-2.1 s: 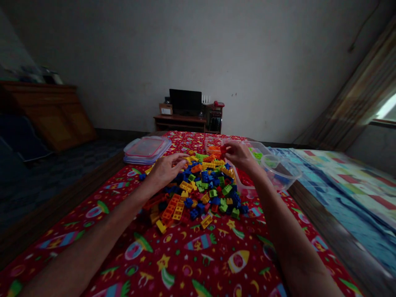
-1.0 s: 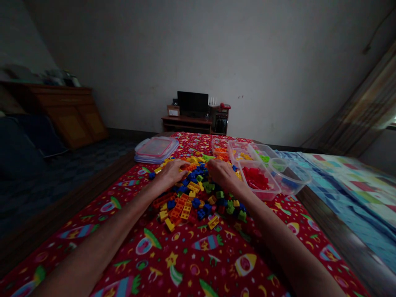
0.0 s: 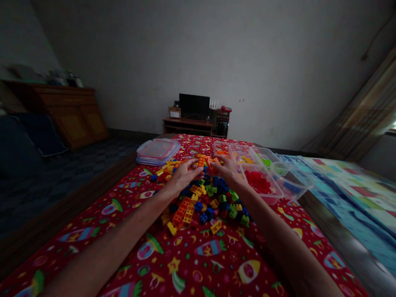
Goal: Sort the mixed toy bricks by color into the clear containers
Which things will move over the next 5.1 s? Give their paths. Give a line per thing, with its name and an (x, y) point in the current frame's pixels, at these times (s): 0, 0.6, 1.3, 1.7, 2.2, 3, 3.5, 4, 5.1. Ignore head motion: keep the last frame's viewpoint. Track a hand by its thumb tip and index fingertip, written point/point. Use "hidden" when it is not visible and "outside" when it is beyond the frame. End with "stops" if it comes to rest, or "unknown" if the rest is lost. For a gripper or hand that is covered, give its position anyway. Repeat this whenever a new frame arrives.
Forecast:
orange toy brick: (202, 161) (211, 166) (211, 169) (227, 164) hidden hidden hidden hidden hidden
orange toy brick: hidden hidden hidden (208, 179) (214, 177) (224, 173) (226, 174) (226, 176) (220, 156)
left hand: (203, 168)/(201, 161) (206, 171)/(206, 174) (190, 164)/(194, 164) (196, 168)/(200, 168) (207, 182)/(211, 173) (206, 186)/(208, 185) (198, 168)/(201, 164) (196, 166)/(198, 163) (204, 171)/(201, 165)
right hand: (209, 162)/(210, 157) (206, 166)/(207, 159) (216, 161)/(215, 155) (225, 159)/(222, 159) (220, 171)/(215, 162) (227, 167)/(223, 164) (225, 146)/(224, 143) (232, 177)/(222, 178) (220, 161)/(220, 165)

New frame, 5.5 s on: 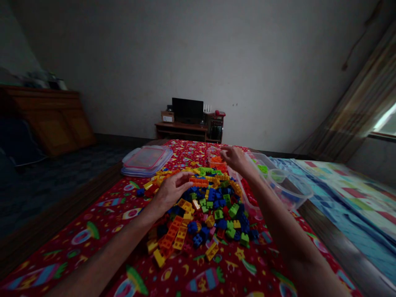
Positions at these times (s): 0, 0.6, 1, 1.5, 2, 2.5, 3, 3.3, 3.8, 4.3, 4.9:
long orange toy brick: (199, 182) (202, 182) (208, 188) (207, 189) (205, 187) hidden hidden hidden hidden hidden hidden
orange toy brick: hidden hidden (176, 178) (179, 180) (182, 174) (182, 171) (195, 177) (201, 176) (202, 178) (220, 161) hidden
orange toy brick: hidden hidden hidden hidden hidden hidden hidden (176, 175) (173, 175) (176, 173) (200, 180)
left hand: (197, 182)/(194, 177) (186, 175)/(189, 171) (177, 181)/(178, 177) (180, 182)/(182, 179) (182, 172)/(184, 166) (193, 175)/(191, 164) (191, 170)/(192, 169) (173, 171)/(176, 167) (172, 173)/(175, 170) (177, 170)/(178, 168) (198, 179)/(202, 170)
right hand: (219, 153)/(217, 154) (211, 186)/(211, 186) (217, 184)/(211, 181) (216, 187)/(212, 186) (216, 187)/(211, 186) (218, 157)/(218, 154) (208, 179)/(204, 180) (210, 177)/(207, 179) (210, 180)/(208, 181) (221, 151)/(222, 155) (202, 182)/(202, 184)

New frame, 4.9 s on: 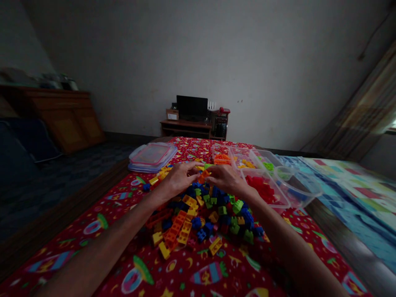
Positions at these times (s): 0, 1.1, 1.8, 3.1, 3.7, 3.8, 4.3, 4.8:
orange toy brick: (204, 177) (219, 178) (222, 159) hidden hidden hidden hidden hidden
small yellow toy brick: hidden hidden hidden hidden hidden hidden (234, 177) (229, 168)
left hand: (202, 175)/(206, 166) (189, 176)/(192, 165) (194, 180)/(195, 173) (191, 173)/(194, 172) (187, 190)/(194, 181) (188, 189)/(196, 179) (190, 186)/(196, 182) (198, 183)/(201, 170)
right hand: (206, 178)/(206, 181) (219, 180)/(218, 182) (225, 158)/(227, 164) (233, 170)/(235, 172) (250, 156)/(251, 161) (245, 160)/(244, 166) (237, 179)/(232, 176) (223, 174)/(220, 171)

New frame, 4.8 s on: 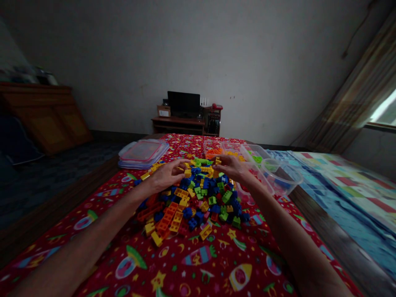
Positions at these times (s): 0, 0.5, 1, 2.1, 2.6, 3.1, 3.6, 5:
yellow toy brick: (187, 172) (208, 172) (237, 148) hidden hidden hidden hidden hidden
small yellow toy brick: hidden hidden hidden (204, 171) (204, 174) (230, 151) hidden hidden
long yellow toy brick: hidden hidden hidden (181, 193) (186, 179) (197, 179) (196, 179) (238, 154)
left hand: (188, 176)/(191, 164) (191, 178)/(197, 176) (195, 179)/(199, 175) (176, 194)/(179, 190) (183, 181)/(183, 180) (194, 180)/(194, 179) (194, 180)/(193, 178) (174, 180)/(175, 177)
right hand: (212, 167)/(210, 164) (205, 172)/(203, 166) (238, 147)/(239, 148) (205, 177)/(206, 173) (205, 178)/(201, 175) (227, 153)/(226, 150) (199, 179)/(204, 180) (240, 156)/(240, 161)

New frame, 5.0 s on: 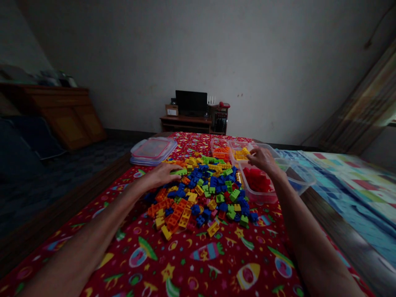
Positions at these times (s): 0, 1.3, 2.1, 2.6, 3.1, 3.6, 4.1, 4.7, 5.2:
long green toy brick: (181, 172) (202, 167) hidden hidden hidden hidden hidden hidden hidden
left hand: (182, 177)/(182, 174) (197, 167)/(199, 165) (169, 164)/(171, 163) (162, 164)/(164, 167) (186, 160)/(191, 159) (190, 154)/(188, 157) (200, 150)/(202, 155) (208, 152)/(206, 161) (210, 170)/(214, 166)
right hand: (248, 155)/(248, 160) (213, 171)/(214, 173) unknown

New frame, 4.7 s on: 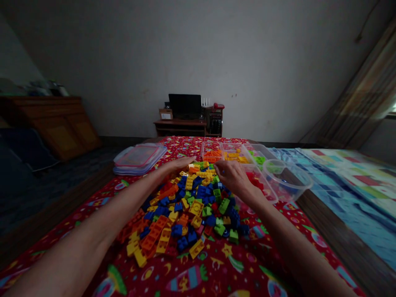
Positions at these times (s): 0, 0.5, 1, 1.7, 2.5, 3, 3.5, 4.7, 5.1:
yellow toy brick: hidden hidden hidden (193, 180) (191, 184) (229, 158) (230, 157) (241, 155) (233, 156)
left hand: (197, 157)/(196, 167) (195, 179)/(201, 173) (179, 243)/(196, 221) (188, 186)/(195, 175) (185, 186)/(190, 179) (188, 182)/(188, 181) (190, 184)/(189, 184) (177, 177)/(182, 175) (183, 185)/(188, 182)
right hand: (216, 167)/(217, 174) (214, 174)/(214, 179) (214, 173)/(214, 179) (213, 179)/(210, 184) (198, 190)/(195, 189) (234, 156)/(234, 159) (236, 153)/(233, 150) (242, 156)/(244, 164) (243, 148)/(241, 145)

